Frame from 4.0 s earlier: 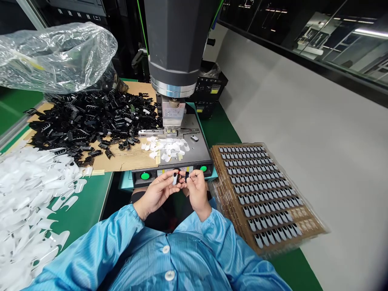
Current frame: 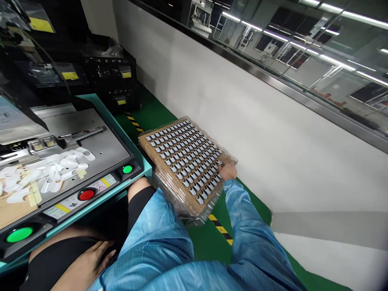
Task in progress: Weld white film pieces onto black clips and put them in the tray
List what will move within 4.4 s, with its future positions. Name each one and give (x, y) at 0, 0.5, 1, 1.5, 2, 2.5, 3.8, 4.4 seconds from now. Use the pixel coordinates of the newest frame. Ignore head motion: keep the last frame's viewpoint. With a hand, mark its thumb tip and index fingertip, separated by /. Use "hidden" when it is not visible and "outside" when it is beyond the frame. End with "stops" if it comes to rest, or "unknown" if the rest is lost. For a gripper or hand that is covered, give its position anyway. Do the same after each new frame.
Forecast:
right hand: (220, 165)/(221, 161) (224, 163)/(225, 157) (222, 160)/(221, 155) (147, 143)/(144, 140) (93, 151)/(94, 150) (98, 146)/(99, 147) (60, 146)/(42, 135) (53, 147)/(44, 137)

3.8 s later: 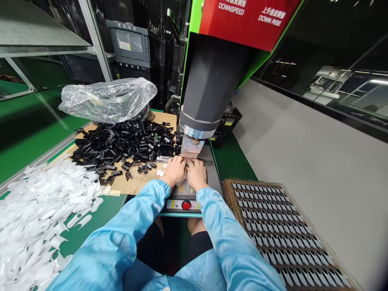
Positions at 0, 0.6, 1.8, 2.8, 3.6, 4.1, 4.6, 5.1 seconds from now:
left hand: (187, 168)/(188, 159) (173, 172)/(173, 163) (178, 162)/(179, 159) (155, 201)/(159, 183) (162, 186)/(163, 175) (164, 167)/(167, 168) (165, 167)/(169, 166) (173, 175)/(175, 165)
right hand: (189, 169)/(187, 159) (187, 168)/(186, 160) (194, 163)/(192, 160) (215, 201)/(214, 190) (206, 190)/(206, 182) (201, 182)/(201, 177) (200, 182)/(201, 178) (190, 180)/(197, 169)

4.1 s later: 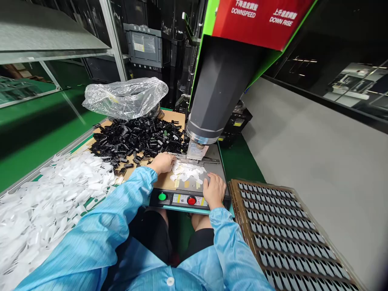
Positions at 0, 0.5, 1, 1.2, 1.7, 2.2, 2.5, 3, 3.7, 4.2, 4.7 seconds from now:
black plastic clip: (192, 156) (192, 156) (192, 156) (192, 156) (192, 156) (191, 156) (191, 179) (190, 197) (187, 200) (187, 203) (196, 223)
black plastic clip: (196, 157) (196, 157) (196, 157) (196, 157) (196, 157) (200, 158) (198, 179) (196, 198) (199, 203) (199, 206) (199, 226)
left hand: (172, 164)/(174, 164) (172, 163)/(176, 162) (180, 171)/(182, 162) (184, 174)/(184, 165) (189, 163)/(189, 155) (194, 159)/(194, 155) (192, 183)/(191, 176) (191, 204)/(190, 195) (185, 199)/(190, 193) (187, 201)/(191, 195) (194, 221)/(192, 216)
right hand: (206, 180)/(207, 176) (206, 180)/(207, 176) (196, 177)/(203, 167) (191, 176)/(198, 164) (195, 164)/(199, 158) (198, 159)/(199, 156) (196, 181)/(197, 176) (194, 202)/(196, 194) (201, 203)/(200, 194) (201, 206)/(200, 196) (190, 226)/(195, 215)

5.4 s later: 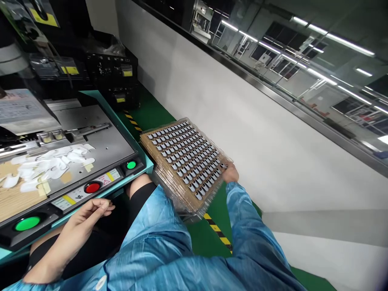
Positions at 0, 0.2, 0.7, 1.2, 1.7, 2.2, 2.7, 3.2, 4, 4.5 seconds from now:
white film piece: hidden hidden hidden hidden hidden (90, 151) (90, 145) (65, 129) hidden hidden
white film piece: hidden hidden hidden hidden hidden (37, 171) (33, 168) (46, 133) hidden hidden
left hand: (108, 204)/(108, 203) (107, 205)/(108, 204) (109, 205)/(110, 205) (110, 202)/(111, 204) (33, 184)/(33, 178) (31, 176)/(38, 173) (28, 176)/(40, 171) (38, 137)/(50, 133) (47, 143)/(55, 136) outside
right hand: (224, 169)/(225, 164) (223, 170)/(223, 166) (227, 169)/(226, 163) (214, 154)/(212, 152) (100, 155)/(94, 151) (93, 152)/(90, 154) (94, 147)/(92, 147) (69, 130)/(63, 128) (66, 141)/(55, 127) (16, 155)/outside

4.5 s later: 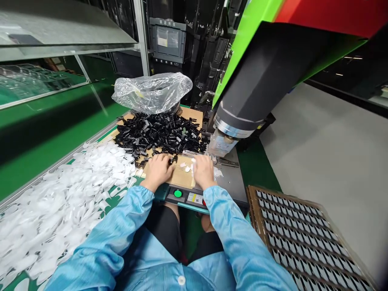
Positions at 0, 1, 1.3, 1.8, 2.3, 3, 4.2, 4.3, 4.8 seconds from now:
black plastic clip: (172, 160) (176, 166) (177, 167) (184, 164) (210, 159) stops
left hand: (174, 165)/(171, 158) (178, 167)/(178, 165) (178, 172)/(180, 170) (183, 167)/(185, 164) (211, 162)/(211, 160) (178, 195)/(182, 179) (194, 178)/(194, 172) (192, 170)/(191, 168) (193, 168)/(192, 167)
right hand: (196, 165)/(194, 157) (219, 166)/(217, 162) (215, 164)/(213, 157) (217, 168)/(213, 157) (217, 169)/(214, 158) (238, 212)/(238, 195) (206, 173)/(205, 168) (205, 171)/(205, 169) (202, 168)/(203, 167)

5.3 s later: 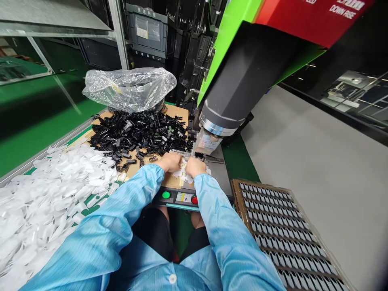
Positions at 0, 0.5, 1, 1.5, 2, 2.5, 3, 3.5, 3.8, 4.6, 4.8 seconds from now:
left hand: (178, 167)/(179, 164) (178, 170)/(178, 166) (185, 181)/(184, 168) (184, 180)/(183, 170) (184, 180)/(183, 170) (184, 180)/(183, 168) (183, 177)/(182, 166) (186, 176)/(185, 172) (190, 179)/(187, 176) (189, 172)/(189, 172) (186, 169)/(185, 166)

